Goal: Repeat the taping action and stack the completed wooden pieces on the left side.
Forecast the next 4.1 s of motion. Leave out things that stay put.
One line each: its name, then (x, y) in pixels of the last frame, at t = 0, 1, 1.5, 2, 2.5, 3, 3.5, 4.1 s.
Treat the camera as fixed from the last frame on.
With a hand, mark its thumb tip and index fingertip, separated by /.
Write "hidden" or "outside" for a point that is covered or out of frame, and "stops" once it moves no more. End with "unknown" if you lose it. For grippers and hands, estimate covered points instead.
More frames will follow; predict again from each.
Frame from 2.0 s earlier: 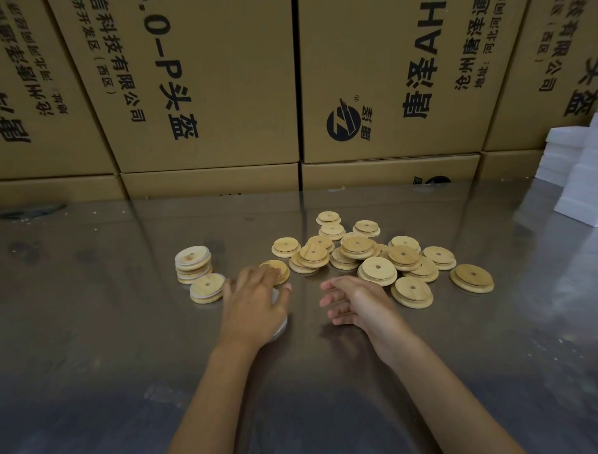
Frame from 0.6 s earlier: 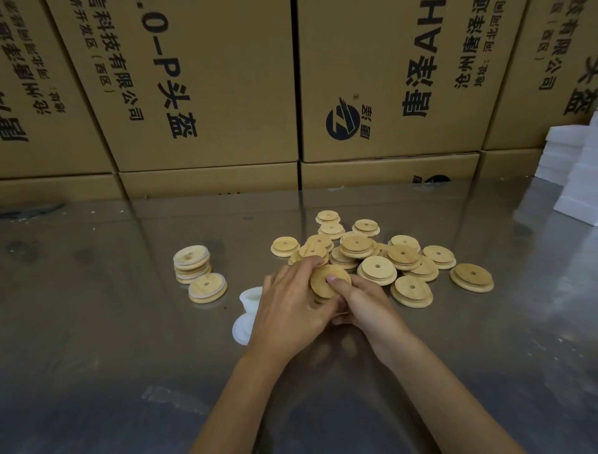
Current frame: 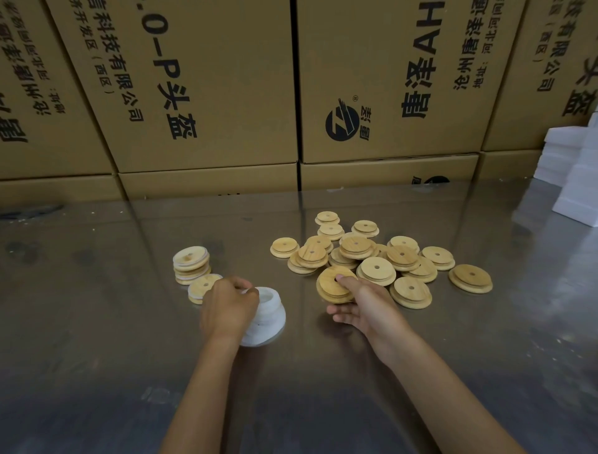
round wooden lid with hole: (336, 285) (325, 283) (314, 293) (317, 291) (317, 290) (324, 285) (323, 279) (319, 284)
translucent white ring: hidden (296, 275) (309, 290) (315, 290) (317, 290) (324, 285) (322, 278) (319, 284)
left hand: (247, 291)/(252, 284) (289, 265)/(296, 258) (311, 273)/(314, 268) (309, 274)/(318, 267) (302, 276)/(316, 268) (304, 277)/(309, 263) (305, 274)/(309, 267) (303, 268)/(301, 270)
right hand: (334, 276)/(330, 281) (330, 280)/(322, 279) (324, 281)/(307, 290) (326, 273)/(310, 285) (322, 269)/(308, 275) (333, 264)/(314, 273) (325, 271)/(317, 269) (318, 274)/(309, 270)

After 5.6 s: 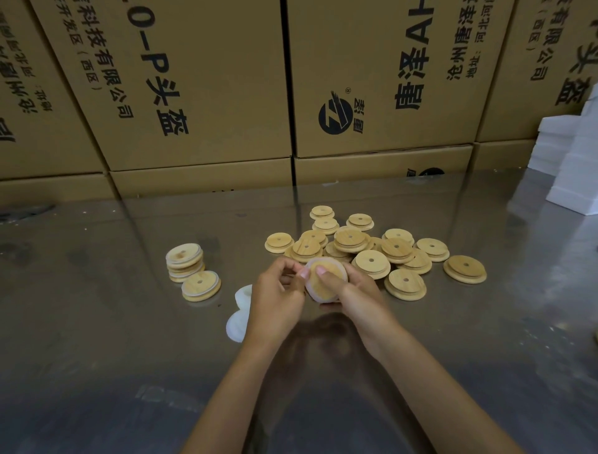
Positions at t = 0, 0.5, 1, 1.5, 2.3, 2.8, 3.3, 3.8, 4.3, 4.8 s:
round wooden lid with hole: (326, 279) (331, 276) (337, 273) (329, 275) (323, 274) (309, 268) (209, 263) (200, 278) stops
translucent white ring: (325, 280) (329, 277) (336, 274) (329, 276) (323, 274) (309, 270) (209, 265) (200, 280) stops
left hand: (302, 271)/(306, 274) (303, 272)/(309, 279) (312, 273)/(316, 282) (305, 266)/(307, 275) (297, 269)/(303, 274) (325, 288)/(305, 248) (219, 274)/(193, 254) (211, 280)/(183, 269) (259, 273)/(252, 250) (302, 289)/(311, 276)
right hand: (318, 269)/(311, 264) (326, 265)/(315, 264) (332, 260)/(323, 257) (325, 263)/(315, 260) (323, 266)/(315, 264) (323, 260)/(308, 268) (319, 272)/(309, 273) (327, 282)/(317, 281) (314, 291)/(316, 253) (306, 272)/(306, 239)

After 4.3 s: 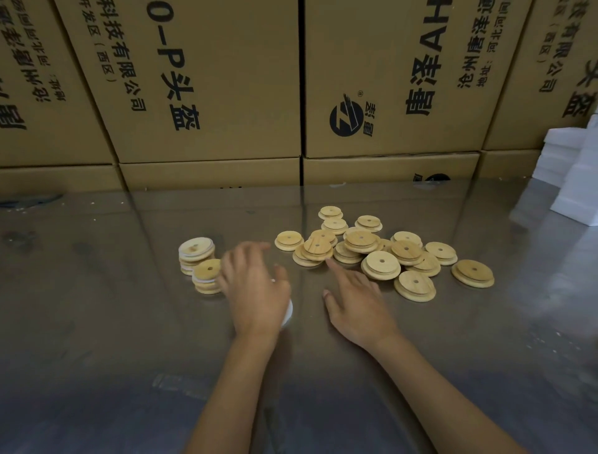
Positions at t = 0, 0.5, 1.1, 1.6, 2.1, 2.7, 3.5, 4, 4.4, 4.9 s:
round wooden lid with hole: (317, 247) (317, 246) (335, 277) (335, 281) (338, 280) (325, 286) (325, 289) (332, 285) (341, 279) (337, 283)
translucent white ring: hidden hidden hidden (270, 281) (298, 270) (317, 283) (324, 288) (331, 286) (338, 276) (336, 282)
left hand: (274, 269)/(267, 246) (315, 287)/(323, 274) (285, 280)/(274, 268) (257, 283)/(261, 263) (295, 258)/(301, 252) (318, 266)/(322, 259) (310, 271)/(325, 261) (309, 274)/(325, 261) (313, 277)/(327, 263) (317, 274)/(325, 268)
right hand: (326, 289)/(329, 252) (317, 270)/(318, 238) (336, 278)/(337, 253) (335, 279)/(337, 262) (337, 280)/(337, 264) (331, 284)/(322, 271) (332, 282)/(324, 273) (341, 276)/(332, 270) (353, 273)/(343, 267) (343, 277)/(336, 271)

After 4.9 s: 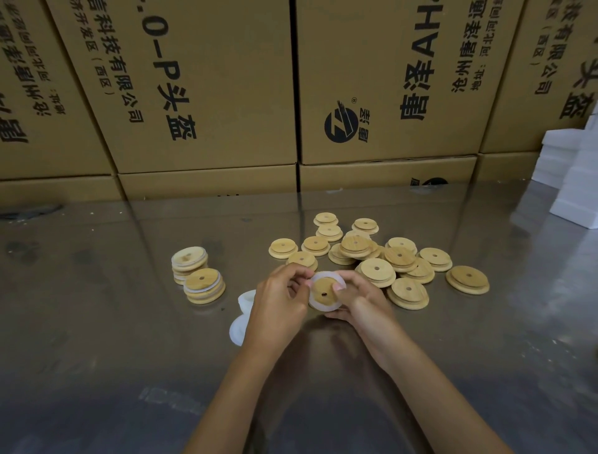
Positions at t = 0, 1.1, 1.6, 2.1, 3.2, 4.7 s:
round wooden lid with hole: (326, 292) (328, 292) (328, 285) (321, 284) (337, 284) (345, 293)
translucent white ring: (326, 291) (326, 288) (327, 283) (321, 284) (335, 286) (340, 294)
left hand: (306, 283)/(314, 276) (303, 286)/(316, 282) (308, 286)/(314, 273) (310, 277)/(316, 261) (321, 284)/(320, 287) (322, 286)/(323, 294)
right hand: (334, 285)/(326, 280) (338, 279)/(329, 275) (340, 277)/(332, 275) (329, 286)/(325, 280) (340, 275)/(332, 269) (340, 278)/(329, 281)

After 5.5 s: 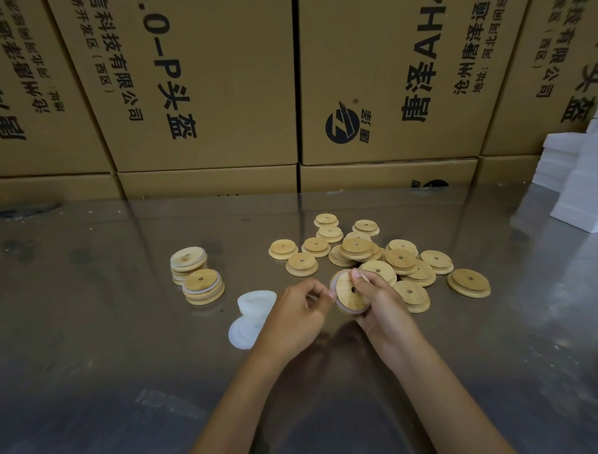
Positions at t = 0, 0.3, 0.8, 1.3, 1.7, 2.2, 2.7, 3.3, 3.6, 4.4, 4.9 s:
round wooden lid with hole: (351, 291) (347, 291) (347, 288) (347, 290) (345, 290) (343, 290) (345, 285) (337, 277) (326, 280) (256, 255) (197, 274)
translucent white ring: (349, 292) (345, 292) (345, 288) (345, 290) (343, 290) (341, 290) (343, 287) (336, 279) (326, 280) (255, 257) (197, 276)
left hand: (333, 289)/(331, 302) (328, 288)/(324, 295) (328, 289)/(328, 289) (330, 287)/(330, 288) (324, 283)/(328, 285) (321, 281)/(327, 283) (325, 288)/(328, 289) (323, 286)/(325, 286) (314, 275)/(310, 278) (266, 265)/(242, 244) (211, 277)/(180, 264)
right hand: (349, 273)/(341, 271) (344, 274)/(341, 272) (342, 274)/(346, 268) (344, 274)/(345, 271) (341, 273)/(341, 271) (339, 275)/(339, 271) (354, 270)/(345, 273) (343, 269)/(339, 283) (324, 279)/(329, 297) (326, 278)/(310, 308) (325, 281)/(310, 308)

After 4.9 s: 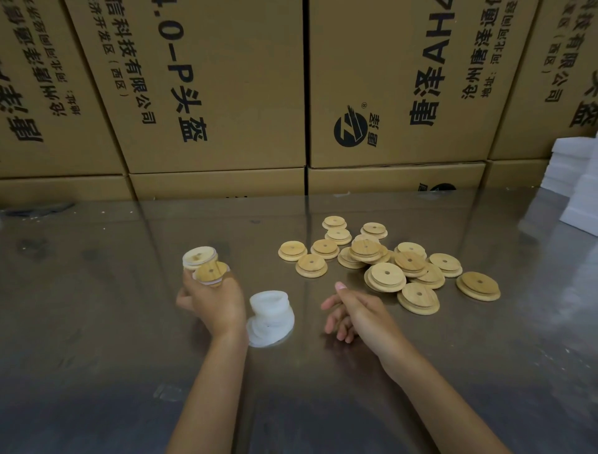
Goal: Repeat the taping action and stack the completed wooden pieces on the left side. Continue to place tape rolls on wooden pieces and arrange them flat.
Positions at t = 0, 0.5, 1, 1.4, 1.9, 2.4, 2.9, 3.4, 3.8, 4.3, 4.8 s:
pale round wooden lid with hole: (386, 276) (384, 275) (372, 284) (331, 283) (349, 283) (350, 284) (350, 284) (350, 285) (350, 285) (350, 285) (335, 301)
translucent white ring: hidden hidden hidden hidden hidden hidden hidden (254, 282) (267, 276) (282, 281) (319, 269)
small bunch of white rings: (269, 301) (269, 301) (269, 301) (269, 301) (269, 301) (269, 301) (290, 307) stops
left hand: (224, 276)/(195, 263) (253, 272)/(232, 245) (334, 304)/(336, 271) (328, 288)/(325, 270) (280, 285)/(288, 271) (250, 291)/(263, 273) (256, 285)/(271, 268) (259, 281)/(259, 277) (265, 275)/(268, 259) (278, 270)/(286, 265) (312, 263)/(322, 266)
right hand: (336, 282)/(321, 308) (375, 290)/(381, 269) (362, 295)/(369, 283) (327, 299)/(339, 265) (345, 281)/(341, 277) (344, 281)/(341, 281) (344, 281)/(341, 283) (344, 282)/(341, 283) (344, 282)/(341, 283) (344, 282)/(341, 282) (329, 301)/(323, 300)

